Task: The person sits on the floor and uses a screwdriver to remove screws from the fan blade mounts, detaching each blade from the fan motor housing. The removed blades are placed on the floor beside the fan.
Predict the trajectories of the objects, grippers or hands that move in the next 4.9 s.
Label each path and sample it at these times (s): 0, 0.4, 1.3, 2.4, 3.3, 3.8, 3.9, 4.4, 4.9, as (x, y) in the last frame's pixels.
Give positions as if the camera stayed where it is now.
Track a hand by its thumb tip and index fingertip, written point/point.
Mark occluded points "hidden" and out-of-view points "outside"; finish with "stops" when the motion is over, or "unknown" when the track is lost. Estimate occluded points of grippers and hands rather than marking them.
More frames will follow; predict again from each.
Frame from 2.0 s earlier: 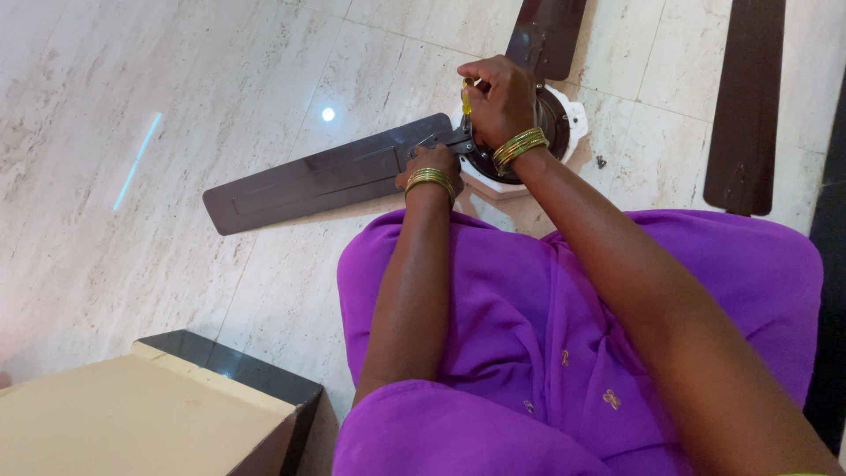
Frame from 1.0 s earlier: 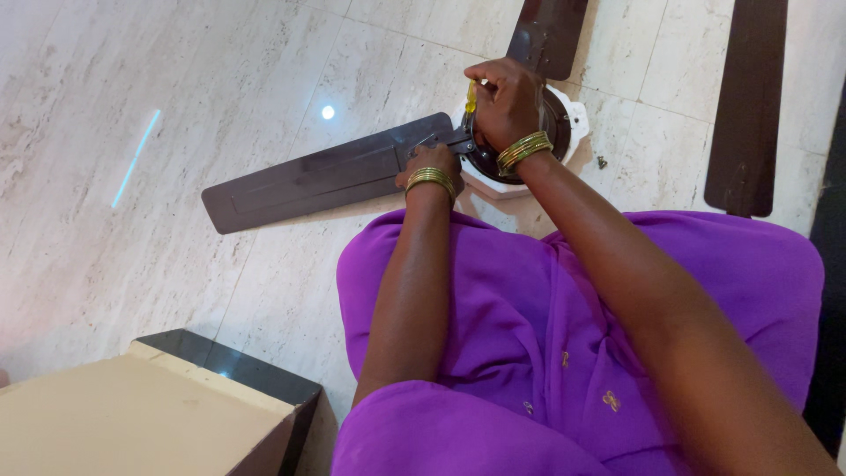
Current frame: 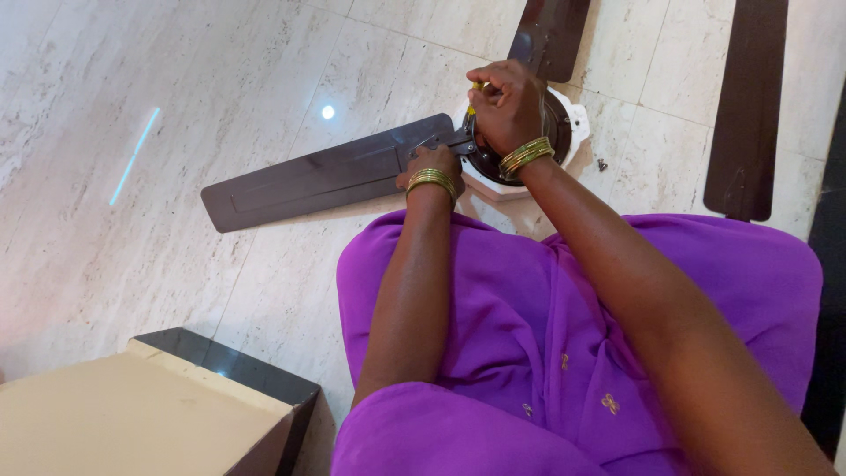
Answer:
yellow-handled screwdriver: (472, 104) (471, 104) (482, 103) (656, 160) (670, 148) (666, 144) (665, 142) (662, 139) (662, 125)
small dark metal screw: (467, 131) (467, 132) (464, 134) hidden (558, 175) stops
left hand: (457, 185)/(443, 155) (453, 186)/(442, 155) (449, 176)/(443, 158) (459, 128)/(451, 128) (587, 236)/(571, 230) unknown
right hand: (475, 91)/(471, 77) (474, 88)/(469, 74) (493, 85)/(493, 73) (695, 146)/(703, 141) (713, 140)/(718, 137) (707, 138)/(714, 132) (708, 138)/(713, 132) (707, 136)/(716, 129) (707, 122)/(717, 115)

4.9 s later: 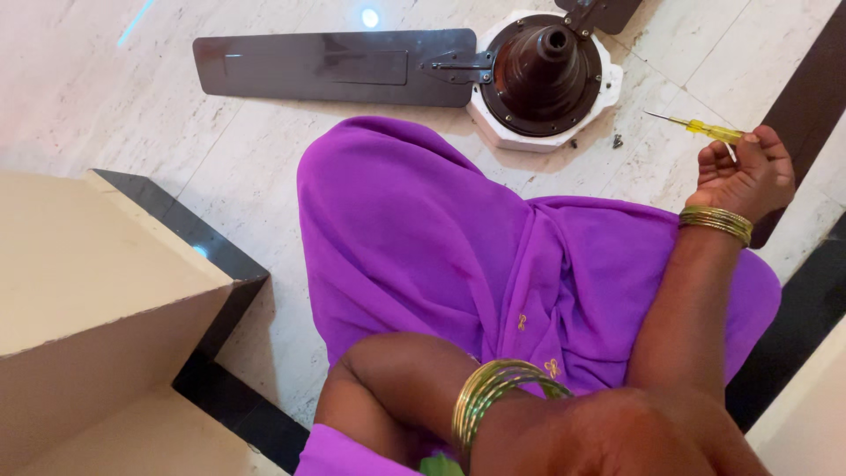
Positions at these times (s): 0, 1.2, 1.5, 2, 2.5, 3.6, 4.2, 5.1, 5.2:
yellow-handled screwdriver: (702, 128) (710, 125) (715, 122) (729, 114) (706, 130) (670, 152) (542, 61) (518, 57) (521, 52)
left hand: outside outside (563, 474)/(608, 459) (617, 460)/(655, 461) (600, 378)/(619, 370) (460, 89)/(434, 114) (465, 102)/(440, 112) (476, 90)/(447, 109) (477, 90)/(446, 110)
right hand: (747, 137)/(761, 132) (754, 134)/(772, 128) (761, 134)/(775, 131) (780, 123)/(787, 122) (750, 138)/(766, 133) (710, 147)/(721, 144) (562, 51)/(569, 36) (529, 42)/(535, 28) (531, 40)/(537, 26)

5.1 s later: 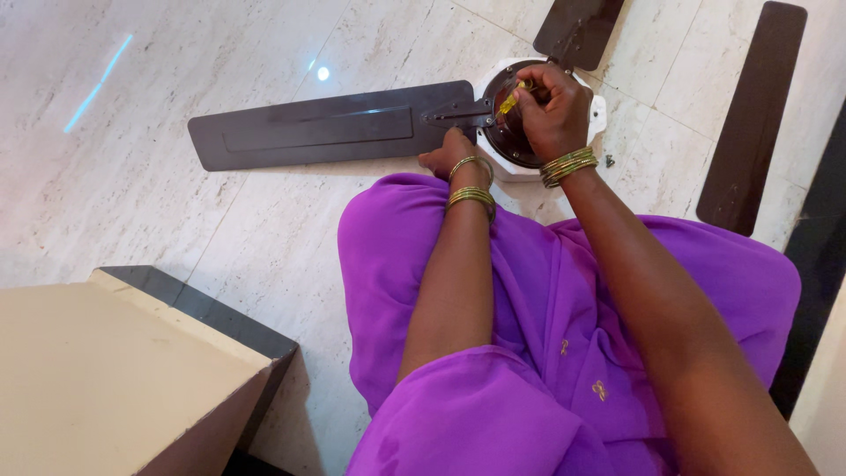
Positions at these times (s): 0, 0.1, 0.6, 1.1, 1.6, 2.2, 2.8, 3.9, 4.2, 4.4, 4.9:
right hand: (517, 88)/(521, 75) (518, 87)/(522, 74) (517, 84)/(520, 70) (522, 82)/(527, 69) (521, 84)/(523, 69) (515, 84)/(512, 70) (513, 88)/(510, 80) (498, 97)/(522, 90) (494, 87)/(520, 88) (509, 93)/(516, 84) (507, 94)/(512, 76)

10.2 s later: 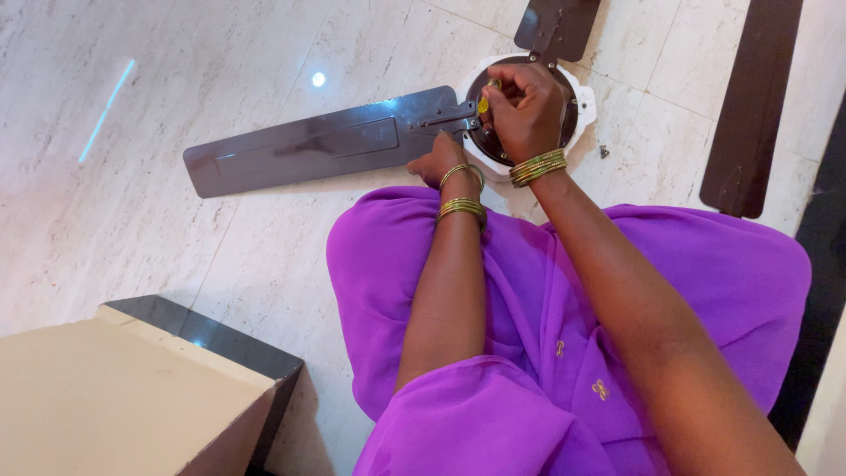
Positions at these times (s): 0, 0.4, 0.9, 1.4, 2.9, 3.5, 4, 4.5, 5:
left hand: (448, 134)/(422, 156) (448, 134)/(423, 157) (448, 136)/(423, 160) (447, 135)/(422, 158) (446, 138)/(421, 158) (444, 141)/(420, 159) (443, 140)/(419, 159) (428, 156)/(406, 167) (407, 163)/(418, 162)

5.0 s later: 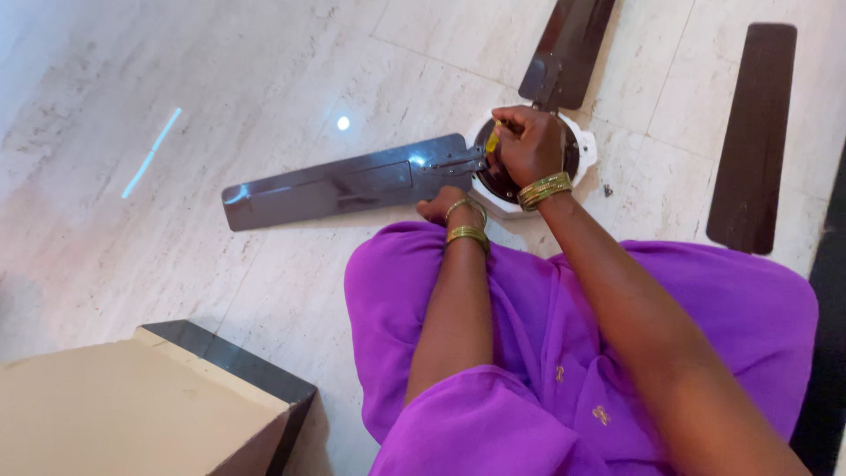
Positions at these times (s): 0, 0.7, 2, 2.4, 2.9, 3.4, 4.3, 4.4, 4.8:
yellow-handled screwdriver: (492, 141) (489, 137) hidden hidden (530, 180) (532, 173) stops
left hand: (426, 195)/(436, 194) (431, 190)/(436, 190) (435, 187)/(435, 188) (424, 203)/(438, 188) (426, 201)/(441, 191) (445, 194)/(432, 199) stops
right hand: (496, 125)/(495, 110) (490, 129)/(491, 112) (477, 154)/(482, 150) (474, 164)/(485, 161) (486, 165)/(488, 162) (481, 163)/(486, 165) (486, 164)/(492, 165) (488, 169)/(492, 160) (488, 162)/(491, 168)

